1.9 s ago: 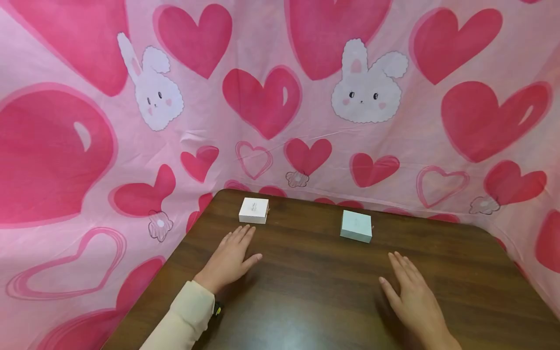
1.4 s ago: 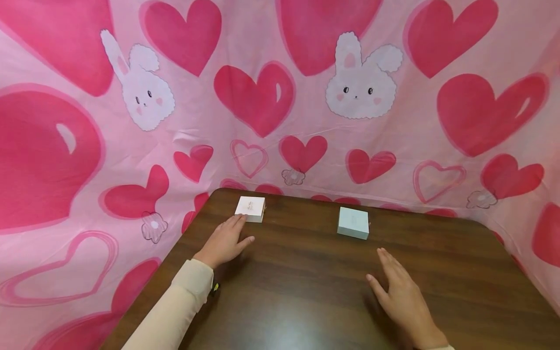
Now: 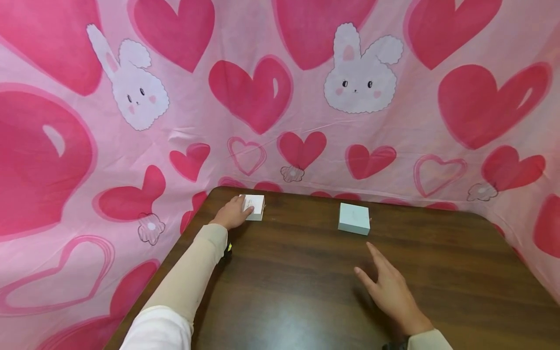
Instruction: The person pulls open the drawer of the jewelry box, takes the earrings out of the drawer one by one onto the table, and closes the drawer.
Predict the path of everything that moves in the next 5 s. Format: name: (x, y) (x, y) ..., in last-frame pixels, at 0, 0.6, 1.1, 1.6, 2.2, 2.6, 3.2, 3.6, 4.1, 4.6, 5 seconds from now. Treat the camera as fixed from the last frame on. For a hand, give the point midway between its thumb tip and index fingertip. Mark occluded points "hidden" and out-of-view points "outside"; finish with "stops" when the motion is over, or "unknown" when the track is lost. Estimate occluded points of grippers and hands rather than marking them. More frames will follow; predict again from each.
white jewelry box with sliding drawer: (252, 206) (253, 206) (254, 207) (259, 212) (264, 219) (266, 222) (269, 228) (272, 234) (277, 242) (280, 245) (285, 249)
left hand: (247, 202) (248, 202) (249, 203) (253, 208) (259, 214) (259, 219) (262, 226) (265, 232) (270, 240) (274, 245) (278, 250)
right hand: (363, 258) (357, 256) (357, 255) (351, 255) (345, 255) (342, 254) (340, 255) (339, 255) (334, 254) stops

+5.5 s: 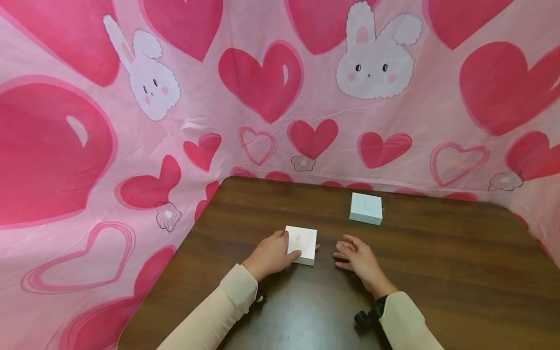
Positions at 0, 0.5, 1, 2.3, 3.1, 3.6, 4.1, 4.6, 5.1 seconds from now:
left hand: (294, 245) (297, 250) stops
right hand: (341, 243) (337, 243) (333, 246) (325, 255) stops

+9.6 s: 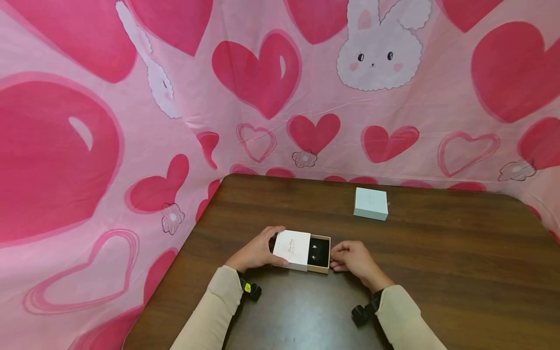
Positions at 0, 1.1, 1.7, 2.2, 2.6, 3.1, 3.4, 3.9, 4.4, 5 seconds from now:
right hand: (332, 258) (333, 259) (333, 258) (333, 258) (334, 257) (334, 257) (335, 255) (335, 251) (333, 248) (329, 245)

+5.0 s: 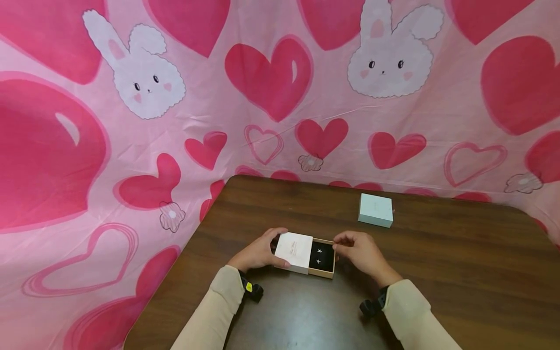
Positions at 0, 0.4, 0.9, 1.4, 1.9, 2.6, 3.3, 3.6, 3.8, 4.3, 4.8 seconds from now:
right hand: (334, 247) (330, 246) (325, 248) (321, 247) (319, 248) (316, 250) (316, 252) stops

